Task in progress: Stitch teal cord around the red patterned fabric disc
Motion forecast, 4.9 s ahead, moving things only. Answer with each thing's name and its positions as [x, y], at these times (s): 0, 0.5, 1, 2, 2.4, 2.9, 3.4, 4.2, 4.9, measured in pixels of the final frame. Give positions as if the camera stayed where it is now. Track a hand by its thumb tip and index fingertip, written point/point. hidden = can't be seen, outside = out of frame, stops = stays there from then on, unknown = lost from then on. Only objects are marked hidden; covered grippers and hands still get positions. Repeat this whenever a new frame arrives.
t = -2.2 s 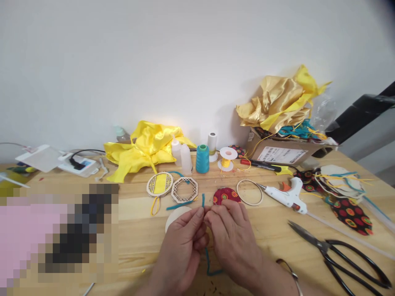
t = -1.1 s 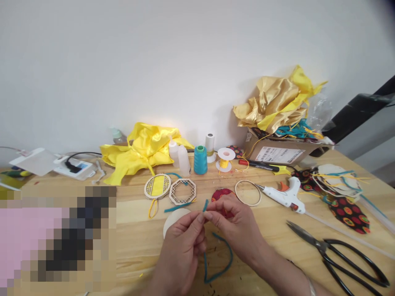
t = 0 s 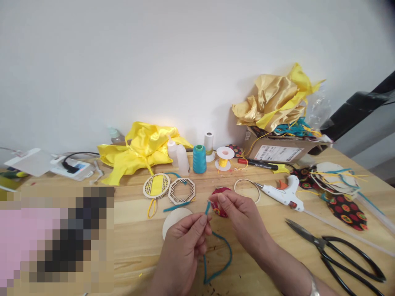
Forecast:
long teal cord: [206, 275] [206, 278] [205, 280] [241, 177] [219, 257] [217, 246] [213, 255] [197, 252] [213, 256]
left hand: [209, 214]/[211, 223] [211, 217]/[213, 230] [211, 218]/[213, 234] [208, 230]/[229, 255] [217, 218]/[218, 225] [200, 194]/[206, 194] [207, 197]/[208, 204] [201, 198]/[205, 204] [214, 210]/[219, 222]
right hand: [217, 194]/[209, 202] [207, 214]/[204, 211] [207, 215]/[208, 218] [227, 179]/[233, 194] [228, 292]/outside unknown

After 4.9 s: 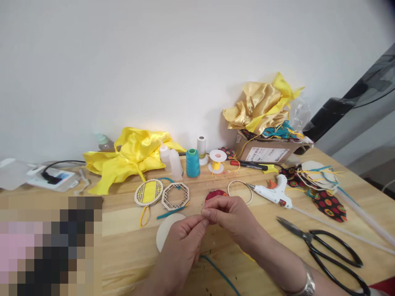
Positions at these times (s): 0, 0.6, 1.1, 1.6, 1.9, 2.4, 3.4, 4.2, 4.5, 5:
long teal cord: [209, 261] [208, 259] [210, 260] [204, 258] [203, 256] [202, 255] [201, 257] [205, 255] [205, 256] [201, 254]
black scissors: [315, 242] [315, 242] [311, 238] [251, 244] [236, 236] [230, 230] [308, 228] [312, 229] stops
left hand: [209, 214]/[214, 225] [204, 213]/[209, 217] [202, 211]/[206, 213] [196, 208]/[201, 212] [200, 211]/[206, 214] [202, 212]/[209, 214] [172, 201]/[200, 203] [194, 209]/[202, 205] [204, 215]/[210, 221] [190, 207]/[194, 211]
right hand: [203, 212]/[202, 216] [273, 212]/[266, 208] [319, 250]/[312, 234] [250, 264]/[244, 253] [228, 250]/[237, 254] [220, 243]/[236, 245] [294, 222]/[290, 222] [202, 209]/[205, 218] [208, 204]/[209, 215] [211, 201]/[205, 202]

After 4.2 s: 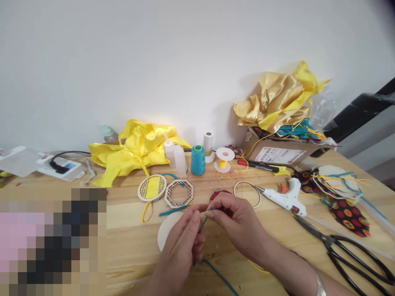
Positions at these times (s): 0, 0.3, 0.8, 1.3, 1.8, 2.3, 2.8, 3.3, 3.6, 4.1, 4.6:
left hand: [198, 210]/[206, 205] [208, 218]/[214, 224] [193, 207]/[197, 212] [194, 206]/[197, 212] [201, 208]/[206, 214] [197, 208]/[204, 209] [196, 208]/[204, 209] [198, 208]/[203, 215] [205, 215]/[209, 220] [205, 216]/[210, 220] [206, 216]/[209, 228]
right hand: [206, 211]/[209, 220] [213, 206]/[214, 218] [216, 201]/[209, 203] [210, 199]/[208, 205] [211, 199]/[210, 208] [204, 225]/[198, 226] [205, 224]/[198, 224] [207, 208]/[204, 205] [200, 214]/[199, 213] [202, 211]/[203, 220] [204, 210]/[202, 215]

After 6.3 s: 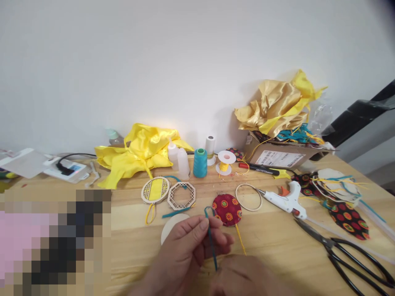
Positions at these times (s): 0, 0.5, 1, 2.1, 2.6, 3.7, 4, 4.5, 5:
long teal cord: [213, 248] [211, 259] [211, 264] [200, 264] [197, 264] [207, 269] stops
left hand: [210, 218]/[220, 225] [200, 208]/[208, 212] [201, 208]/[205, 212] [198, 205]/[204, 211] [200, 205]/[207, 212] [206, 215]/[213, 216] [205, 215]/[213, 227] [206, 212]/[211, 220] [208, 215]/[214, 216]

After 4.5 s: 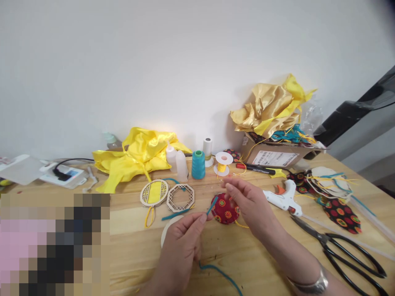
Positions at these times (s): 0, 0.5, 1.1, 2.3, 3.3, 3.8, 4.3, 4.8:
black scissors: [330, 243] [330, 243] [330, 243] [330, 243] hidden hidden [242, 232] [279, 238]
left hand: [205, 212]/[211, 220] [208, 216]/[213, 216] [205, 214]/[214, 224] [215, 224]/[222, 224] [207, 216]/[211, 221] [209, 218]/[213, 223] [209, 220]/[214, 225] [205, 214]/[210, 221]
right hand: [223, 188]/[221, 191] [205, 222]/[201, 217] [215, 207]/[217, 214] [212, 220]/[213, 224] unknown

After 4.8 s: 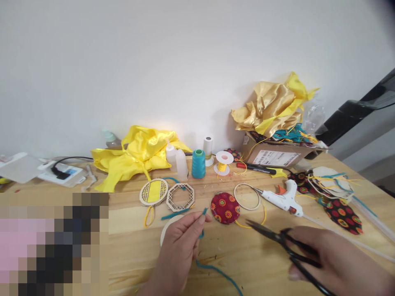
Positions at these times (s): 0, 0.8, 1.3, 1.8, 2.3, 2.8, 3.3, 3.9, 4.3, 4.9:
long teal cord: [208, 266] [207, 268] [207, 268] [211, 269] [211, 267] [214, 268] [227, 268] [222, 269] [213, 259] [209, 255]
black scissors: [282, 240] [332, 248] stops
left hand: [205, 214]/[210, 221] [210, 220]/[216, 234] [208, 218]/[218, 228] [210, 218]/[219, 228] [212, 220]/[219, 228] [215, 225]/[222, 236] [202, 224]/[210, 210] [227, 236]/[231, 252] [208, 220]/[211, 228] [198, 210]/[200, 214]

